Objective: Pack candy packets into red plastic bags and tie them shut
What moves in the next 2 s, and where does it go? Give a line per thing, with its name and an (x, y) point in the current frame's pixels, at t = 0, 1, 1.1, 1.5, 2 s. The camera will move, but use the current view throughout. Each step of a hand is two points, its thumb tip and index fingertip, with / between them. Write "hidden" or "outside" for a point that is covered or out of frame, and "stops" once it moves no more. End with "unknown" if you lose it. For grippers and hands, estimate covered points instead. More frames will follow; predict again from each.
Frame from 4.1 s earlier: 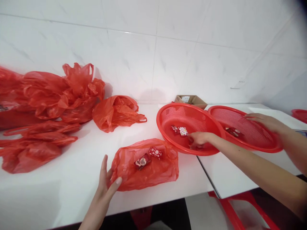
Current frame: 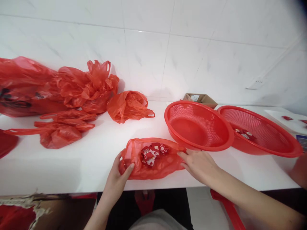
red plastic bag: (153, 160) (154, 136) (150, 135) (149, 135) (136, 152)
left hand: (133, 162)/(125, 151) (119, 94)/(114, 65) (120, 98)/(113, 67) (117, 92)/(119, 80) (151, 133)/(149, 131)
right hand: (185, 160)/(179, 154) (206, 94)/(202, 92) (202, 96)/(197, 96) (190, 91)/(186, 93) (133, 108)/(129, 109)

